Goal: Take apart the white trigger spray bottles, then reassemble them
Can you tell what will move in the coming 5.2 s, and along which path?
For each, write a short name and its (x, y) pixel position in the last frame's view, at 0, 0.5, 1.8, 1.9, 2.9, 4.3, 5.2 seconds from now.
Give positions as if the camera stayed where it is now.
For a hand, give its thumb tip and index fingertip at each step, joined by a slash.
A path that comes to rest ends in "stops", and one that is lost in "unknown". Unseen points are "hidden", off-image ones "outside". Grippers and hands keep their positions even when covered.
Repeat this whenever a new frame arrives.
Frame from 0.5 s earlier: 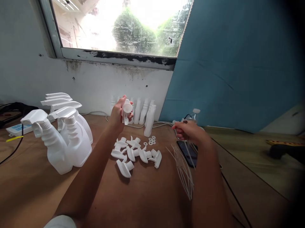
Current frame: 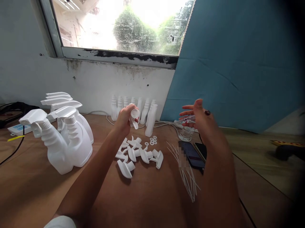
clear-handled screwdriver: (193, 117) (164, 121) (157, 126) (157, 127) (172, 120) (183, 118) (190, 116)
white trigger spray head: (135, 117) (136, 118) (132, 119) (132, 118) hidden hidden (140, 134)
small white ring gasket: hidden hidden hidden hidden (139, 117) (162, 124) hidden
left hand: (138, 108)/(136, 111) (137, 110)/(134, 109) (132, 110)/(129, 113) (132, 109)/(128, 112) (143, 113)/(140, 112) unknown
right hand: (193, 100)/(182, 111) (154, 109)/(155, 124) (154, 113)/(148, 125) (155, 114)/(148, 125) (172, 107)/(164, 118) (181, 109)/(178, 116) (186, 106)/(181, 116)

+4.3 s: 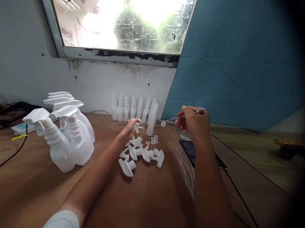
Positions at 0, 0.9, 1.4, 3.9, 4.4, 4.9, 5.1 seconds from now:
clear-handled screwdriver: (185, 117) (191, 115) hidden hidden (191, 116) (186, 109) (185, 107)
white spray bottle body: (81, 144) (81, 144) (81, 144) (81, 144) (90, 148) (148, 145) (162, 141)
white trigger spray head: (67, 112) (67, 112) (67, 112) (67, 112) (86, 108) (148, 108) (176, 93)
right hand: (183, 108)/(180, 115) (187, 105)/(183, 115) (167, 120)/(167, 126) unknown

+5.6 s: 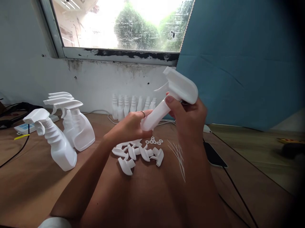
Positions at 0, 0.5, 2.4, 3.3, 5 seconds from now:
white spray bottle body: (155, 117) (154, 107) (140, 118) (137, 120) (137, 120)
white trigger spray head: (181, 87) (189, 87) (300, 58) (190, 81) (135, 120)
thin white dip tube: hidden hidden (198, 106) (189, 142) hidden
left hand: (153, 134)/(160, 117) (144, 117)/(149, 103) (141, 124)/(135, 120) (138, 114)/(136, 114) (145, 103)/(136, 118)
right hand: (167, 97)/(171, 98) (165, 101)/(174, 96) (238, 88)/(252, 82) (190, 89)/(193, 97) (136, 116)/(146, 131)

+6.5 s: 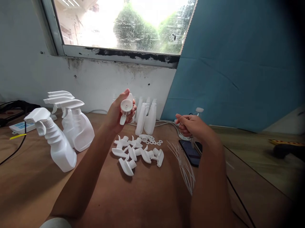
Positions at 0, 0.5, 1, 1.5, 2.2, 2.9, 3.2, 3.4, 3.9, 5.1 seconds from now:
clear-handled screwdriver: (193, 138) (194, 132) (196, 121) (190, 118) (174, 121) (178, 117) (180, 119) (188, 114) (180, 112) (179, 138)
white trigger spray head: (126, 107) (137, 112) (146, 116) (144, 115) (145, 114) (142, 115) (146, 117) (146, 119) (145, 117) hidden
left hand: (132, 88)/(134, 104) (144, 100)/(140, 110) (151, 106)/(145, 117) (147, 105)/(143, 115) (144, 104)/(141, 111) (145, 105)/(141, 116) (147, 107)/(144, 117) (151, 107)/(147, 118) (151, 108)/(146, 118) unknown
right hand: (175, 115)/(179, 123) (197, 105)/(194, 109) (227, 89)/(201, 89) (210, 91)/(181, 114) (164, 108)/(174, 128) (180, 103)/(176, 119) (180, 103)/(180, 123) (190, 99)/(189, 116) (183, 97)/(183, 112) (181, 129)/(180, 136)

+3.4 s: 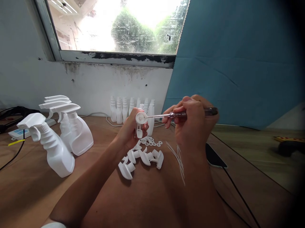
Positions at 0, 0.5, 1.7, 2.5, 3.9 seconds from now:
clear-handled screwdriver: (180, 115) (173, 112) (177, 139) (167, 146) (164, 146)
white trigger spray head: (141, 120) (140, 119) hidden (124, 147) (122, 151)
white spray bottle body: (59, 156) (59, 156) (59, 156) (59, 156) (63, 174)
white trigger spray head: (33, 122) (33, 122) (33, 122) (33, 122) (34, 143)
right hand: (182, 99)/(181, 116) (176, 97)/(176, 112) (179, 130)/(178, 137) (164, 142)/(161, 144) (164, 141)/(163, 145)

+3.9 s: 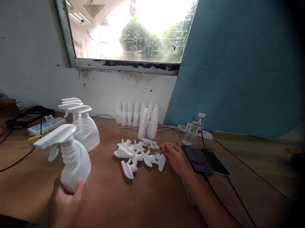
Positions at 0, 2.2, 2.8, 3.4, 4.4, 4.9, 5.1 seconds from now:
clear-handled screwdriver: (166, 148) (240, 121) (230, 120) (168, 130) (207, 125) (173, 135) (170, 137)
white spray bottle body: (75, 166) (131, 122) (135, 113) stops
white trigger spray head: (57, 137) (272, 87) (189, 109) (141, 125) (141, 130) stops
thin white dip tube: hidden (209, 126) (211, 139) hidden hidden hidden hidden
left hand: (82, 174)/(73, 175) (133, 130)/(127, 127) (135, 116)/(131, 116) (147, 121)/(146, 124) (144, 122)/(143, 126) (144, 123)/(141, 124) (145, 123)/(140, 125)
right hand: (166, 143)/(165, 147) (280, 95)/(255, 110) (203, 111)/(212, 111) (147, 129)/(171, 136) (204, 106)/(188, 123) (157, 127)/(159, 133) (155, 129)/(158, 138)

